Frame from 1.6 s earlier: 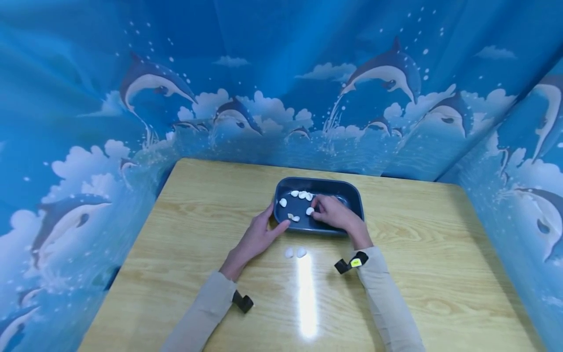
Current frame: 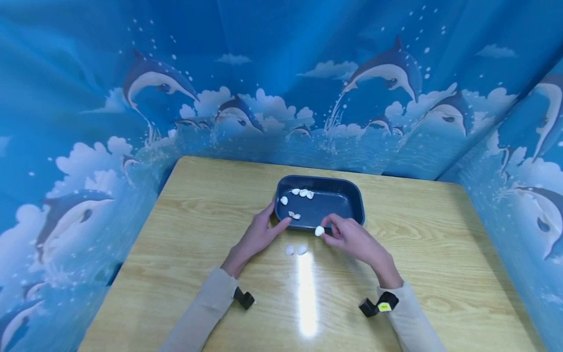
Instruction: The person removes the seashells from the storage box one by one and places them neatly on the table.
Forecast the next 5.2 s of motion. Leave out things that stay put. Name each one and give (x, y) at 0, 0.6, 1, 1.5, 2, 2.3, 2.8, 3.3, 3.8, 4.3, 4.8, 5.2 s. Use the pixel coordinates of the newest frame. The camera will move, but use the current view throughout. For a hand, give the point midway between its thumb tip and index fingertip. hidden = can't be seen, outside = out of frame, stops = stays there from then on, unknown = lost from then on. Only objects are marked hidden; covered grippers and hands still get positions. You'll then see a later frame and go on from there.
small white seashell: (319, 231) (312, 251) stops
right hand: (321, 234) (314, 253) (314, 252) (316, 251) (320, 231) (313, 199) (308, 196) (307, 197) (307, 201) stops

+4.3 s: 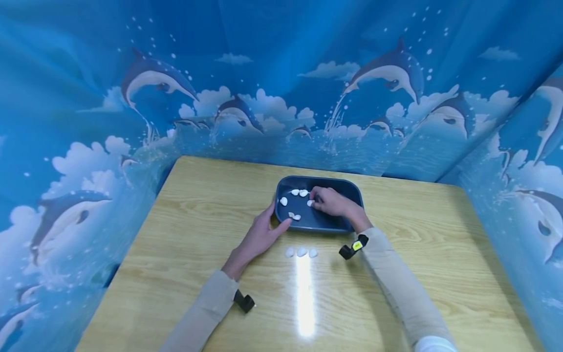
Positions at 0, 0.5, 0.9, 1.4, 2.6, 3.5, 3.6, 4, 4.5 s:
small white seashell: (310, 203) (310, 204) (311, 205) (310, 206) (315, 208) (323, 209) (324, 211) (328, 218) (332, 227)
right hand: (310, 202) (310, 203) (310, 205) (310, 207) (315, 209) (323, 211) (324, 212) (329, 220) (332, 229)

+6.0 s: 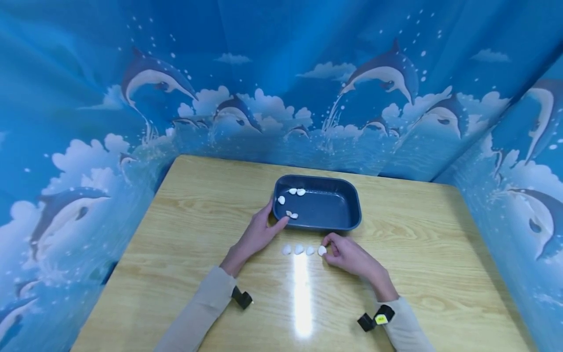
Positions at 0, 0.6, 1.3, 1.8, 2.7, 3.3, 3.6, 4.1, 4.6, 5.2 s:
right hand: (322, 252) (320, 253) (315, 220) (299, 209) (281, 201) (280, 200) (282, 199) (279, 204) (285, 203) (286, 200)

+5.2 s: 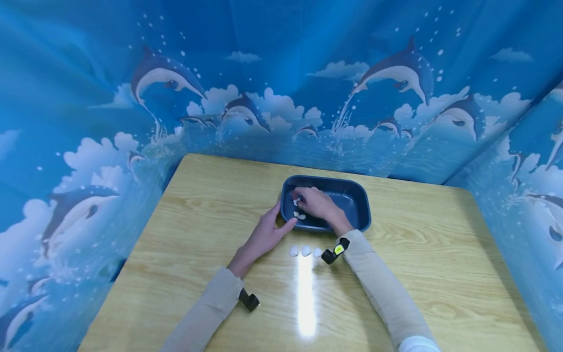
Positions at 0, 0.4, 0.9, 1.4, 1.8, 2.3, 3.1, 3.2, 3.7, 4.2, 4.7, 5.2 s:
small white seashell: (296, 202) (302, 208) (302, 211) (302, 211) (303, 212) (309, 211) (315, 213) (315, 214) (314, 224) (314, 230) (307, 245) (297, 255)
right hand: (294, 201) (302, 204) (303, 209) (301, 213) (304, 213) (309, 212) (315, 215) (314, 216) (315, 225) (314, 232) (307, 247) (297, 258)

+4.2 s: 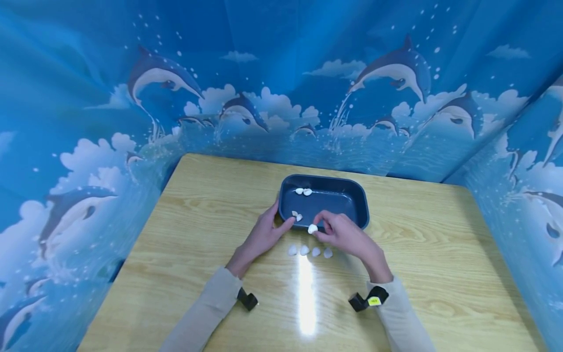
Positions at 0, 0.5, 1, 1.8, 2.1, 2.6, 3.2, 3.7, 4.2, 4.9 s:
small white seashell: (312, 229) (305, 244) (295, 254) (294, 267) stops
right hand: (312, 231) (305, 246) (295, 257) (293, 268) (292, 269) (290, 263) (320, 219) (323, 203) (312, 199) (306, 192)

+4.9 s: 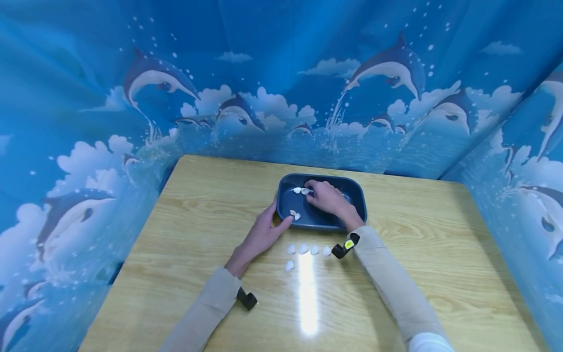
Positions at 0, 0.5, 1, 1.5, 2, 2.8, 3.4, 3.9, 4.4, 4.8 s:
small white seashell: (305, 191) (305, 192) (304, 193) (302, 198) (302, 197) (305, 196) (311, 198) stops
right hand: (304, 191) (303, 194) (304, 194) (304, 196) (299, 199) (303, 197) (314, 200) (310, 195) (311, 200) (311, 203)

